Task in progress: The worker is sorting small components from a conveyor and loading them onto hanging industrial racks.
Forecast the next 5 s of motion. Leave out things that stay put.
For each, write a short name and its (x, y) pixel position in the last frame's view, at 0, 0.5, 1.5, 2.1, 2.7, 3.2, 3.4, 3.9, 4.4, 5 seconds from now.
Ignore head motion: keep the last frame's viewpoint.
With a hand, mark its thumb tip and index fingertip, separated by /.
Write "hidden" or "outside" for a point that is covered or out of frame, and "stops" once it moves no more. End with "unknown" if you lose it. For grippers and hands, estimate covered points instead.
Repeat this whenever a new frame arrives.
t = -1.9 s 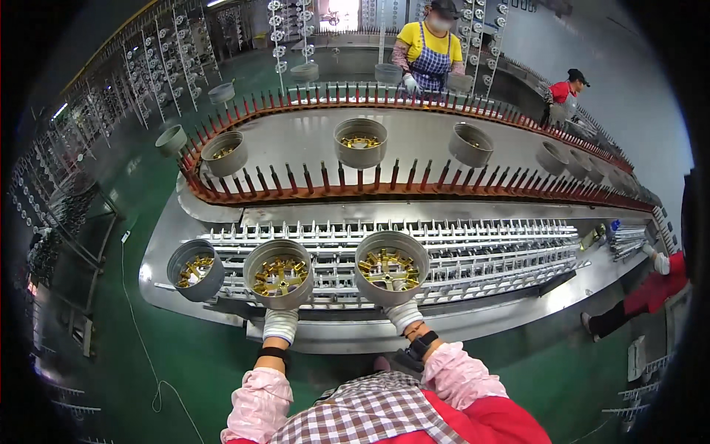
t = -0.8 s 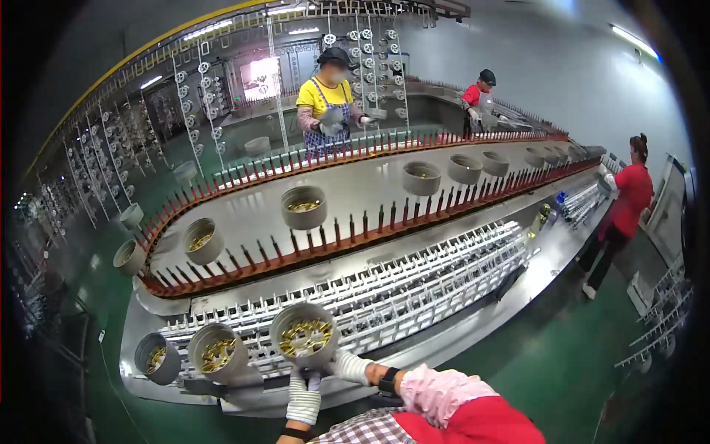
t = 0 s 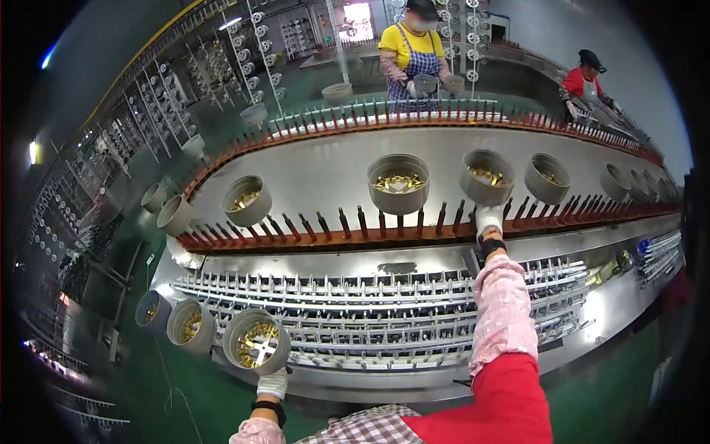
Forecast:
blue-grey round housing: (153, 310) (137, 322) (144, 317) (146, 328) (163, 321) (154, 331) (153, 326) (148, 328) (148, 322) (164, 328)
grey round housing with gold spokes: (256, 342) (250, 340) (265, 325) (237, 342) (244, 346) (243, 344) (248, 336) (247, 333) (244, 329) (248, 344)
grey round housing with gold spokes: (487, 178) (366, 303) (355, 358) (337, 351) (345, 355) (353, 353) (360, 352) (357, 350) (347, 341) (353, 353)
grey round housing with gold spokes: (616, 181) (616, 181) (616, 181) (616, 181) (580, 171) (653, 280) (544, 345) (515, 357) (510, 352) (431, 342)
long white pegged rack: (366, 357) (338, 354) (312, 341) (369, 352) (394, 362) (387, 351) (399, 349) (395, 341) (383, 338) (356, 352)
left hand: (281, 370)/(279, 365) (279, 371)/(281, 364) (288, 364)/(281, 353) (340, 364)/(337, 354) (349, 381)/(344, 371) (353, 376)/(352, 377) (356, 372)/(354, 367) (352, 360)/(353, 349) (344, 359)/(343, 354) (350, 370)/(347, 357)
right hand: (473, 198)/(474, 195) (396, 318)/(393, 307) (360, 354)/(362, 343) (532, 232)/(533, 221) (541, 199)/(541, 201) (510, 287)/(508, 284) (463, 353)/(462, 343) (443, 351)/(445, 335) (443, 351)/(441, 338) (574, 251)/(572, 243)

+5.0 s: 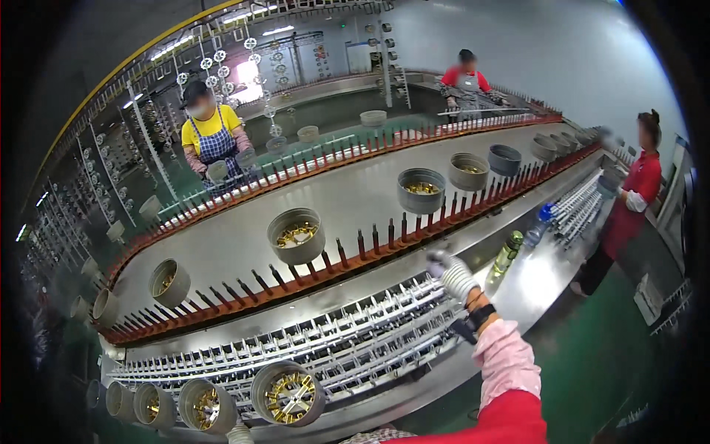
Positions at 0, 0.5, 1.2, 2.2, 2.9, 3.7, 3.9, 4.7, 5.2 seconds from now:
blue-grey round housing: (95, 394) (91, 390) (97, 388) (87, 398) (81, 403) hidden hidden hidden hidden
grey round housing with gold spokes: (120, 401) (118, 400) (118, 396) (113, 402) (102, 404) hidden hidden hidden hidden
grey round housing with gold spokes: (154, 406) (153, 407) (148, 404) (152, 401) (138, 404) hidden hidden hidden hidden
grey round housing with gold spokes: (288, 394) (289, 401) (282, 401) (240, 407) outside hidden hidden hidden hidden
grey round housing with gold spokes: (468, 171) (447, 181) (420, 168) (336, 386) outside hidden hidden hidden hidden
long white pegged rack: (244, 408) (251, 416) (238, 418) (261, 399) (183, 421) hidden hidden hidden hidden
left hand: (244, 424)/(238, 413) (245, 423)/(246, 422) (238, 431)/(238, 432) (244, 417)/(244, 411) (173, 426)/(177, 418) unknown
right hand: (431, 269)/(430, 259) (454, 212)/(457, 207) (419, 206)/(418, 203) (386, 375)/(393, 369) (433, 402)/(447, 403) outside outside outside outside

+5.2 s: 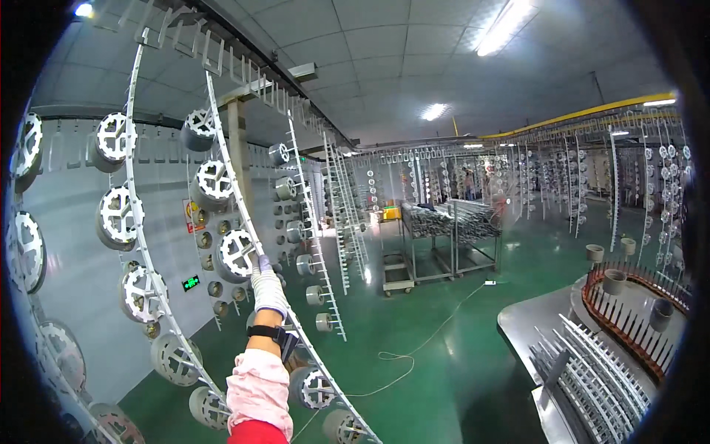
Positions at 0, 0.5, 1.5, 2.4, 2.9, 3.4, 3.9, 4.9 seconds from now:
grey round housing with gold spokes: (297, 371) (250, 328) hidden hidden hidden hidden hidden hidden
grey round housing with gold spokes: (312, 387) (290, 376) hidden hidden hidden hidden hidden hidden
grey round housing with gold spokes: (344, 426) (311, 405) hidden hidden hidden hidden hidden hidden
long white pegged rack: (266, 272) (259, 287) hidden hidden hidden hidden hidden hidden
long white pegged rack: hidden hidden hidden hidden hidden (628, 387) (618, 394) (629, 412)
left hand: (263, 258)/(265, 256) (257, 280)/(255, 275) (447, 308)/(443, 301) (546, 306)/(548, 301) (544, 305)/(546, 303) (529, 286)/(534, 281) (537, 317)/(543, 314) (555, 345)/(558, 339)
right hand: outside outside (534, 414)/(536, 414) (544, 413)/(545, 419) (568, 399)/(567, 407) (640, 387)/(640, 379) unknown

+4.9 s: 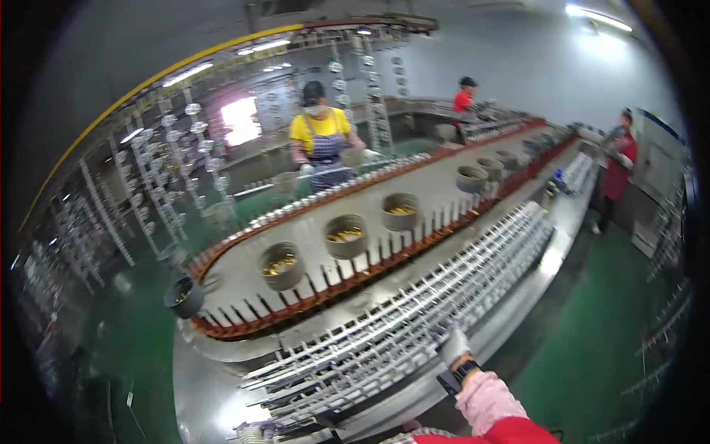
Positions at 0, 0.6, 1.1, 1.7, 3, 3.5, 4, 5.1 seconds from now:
long white pegged rack: (416, 355) (397, 340) (410, 339) (394, 351) (407, 354) (400, 359) (392, 360) (428, 333)
grey round housing with gold spokes: (346, 236) (346, 236) (301, 266) (238, 283) (328, 374) (346, 366) (336, 369) (335, 377)
grey round housing with gold spokes: (489, 170) (489, 170) (489, 170) (489, 170) (489, 170) (365, 243) (367, 252) (397, 340)
left hand: (268, 434)/(259, 426) (286, 358)/(285, 353) (303, 294)/(298, 296) (231, 288)/(240, 292) (341, 398)/(340, 394) (340, 403)/(332, 398) (336, 405)/(327, 401) (339, 400)/(334, 394)
right hand: (455, 319)/(440, 321) (435, 312)/(434, 304) (437, 316)/(432, 310) (434, 309)/(430, 305) (423, 310)/(426, 310) (357, 267)/(360, 261) (368, 285)/(366, 287) (393, 368)/(386, 357)

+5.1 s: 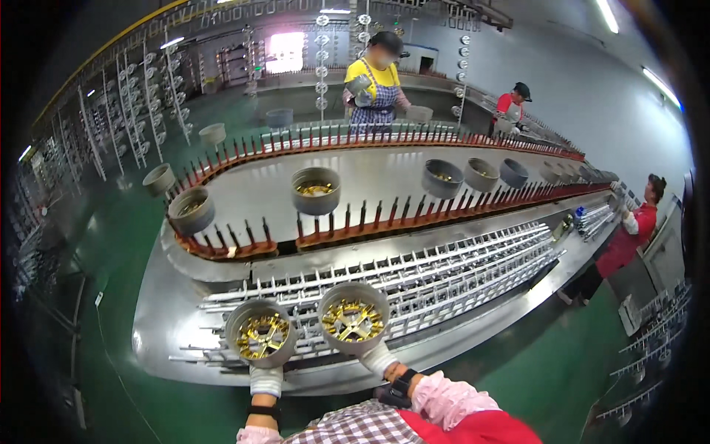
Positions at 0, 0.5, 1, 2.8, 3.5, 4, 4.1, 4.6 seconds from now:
long white pegged rack: (405, 320) (395, 337) (389, 347) (445, 308) (448, 321) (439, 316) (433, 319) (435, 309)
grey round housing with gold spokes: (261, 333) (241, 346) (234, 353) (261, 333) (281, 332) (280, 326) (266, 336) (247, 336)
grey round housing with gold spokes: (354, 317) (341, 324) (343, 329) (382, 313) (428, 284) (427, 281) (408, 296) (375, 315)
grey round housing with gold spokes: (480, 174) (480, 174) (461, 163) (462, 288) (400, 320) (406, 311) (400, 314) (416, 304)
grey round housing with gold spokes: hidden hidden hidden (538, 174) (497, 180) (515, 158) (519, 183) (515, 264)
left hand: (278, 358)/(275, 349) (268, 370)/(263, 364) (258, 383)/(252, 374) (388, 354)/(382, 348) (401, 348)/(398, 345) (403, 340)/(397, 337) (399, 348)/(392, 343) (392, 339)/(384, 332)
right hand: (350, 345)/(348, 329) (451, 232)/(451, 226) (427, 190)/(428, 186) (432, 330)/(423, 326) (484, 200)/(486, 197) (501, 193)/(499, 191) (504, 219)/(501, 216) (482, 301)/(477, 293)

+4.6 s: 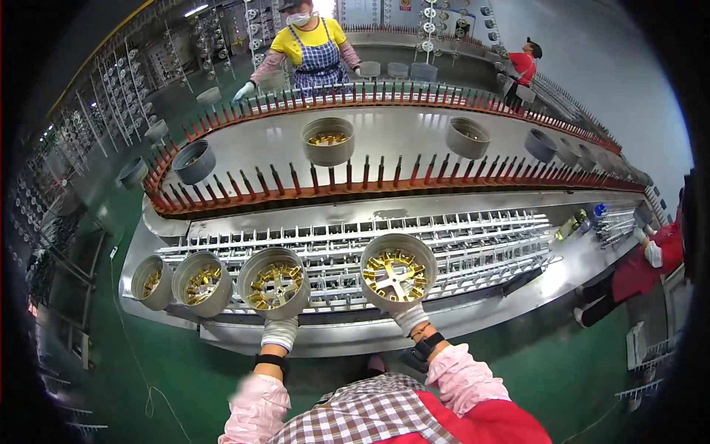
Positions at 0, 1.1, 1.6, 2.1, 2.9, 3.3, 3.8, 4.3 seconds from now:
long white pegged rack: (335, 294) (400, 295) (408, 305) (398, 299) (404, 288) (407, 288) (404, 286) (368, 298)
grey round housing with gold spokes: (152, 282) (164, 277) (193, 265) (183, 269) (165, 280) stops
grey round housing with gold spokes: (202, 284) (206, 281) (222, 278) (214, 276) (201, 283) (204, 281) (204, 280) (198, 284)
grey round housing with gold spokes: (274, 284) (263, 284) (266, 291) (259, 288) (257, 283) (259, 283) (259, 283) (248, 290)
grey round housing with gold spokes: (397, 272) (401, 270) (400, 274) (392, 274) (388, 273) (388, 274) (388, 274) (372, 281)
grey round housing with gold spokes: (566, 152) (566, 152) (523, 148) (544, 141) (508, 251) (510, 252) (485, 258) (445, 273)
left hand: (290, 313)/(288, 304) (379, 314)/(372, 301) (372, 319)/(370, 315) (367, 315)/(366, 318) (372, 305)/(369, 290) (370, 313)/(367, 301) (375, 321)/(372, 316) (357, 322)/(353, 318)
right hand: (387, 301)/(384, 289) (438, 286)/(425, 278) (501, 177)/(504, 172) (503, 177)/(500, 177) (454, 277)/(449, 261) (451, 287)/(445, 272) (440, 296)/(439, 283) (528, 236)/(521, 227)

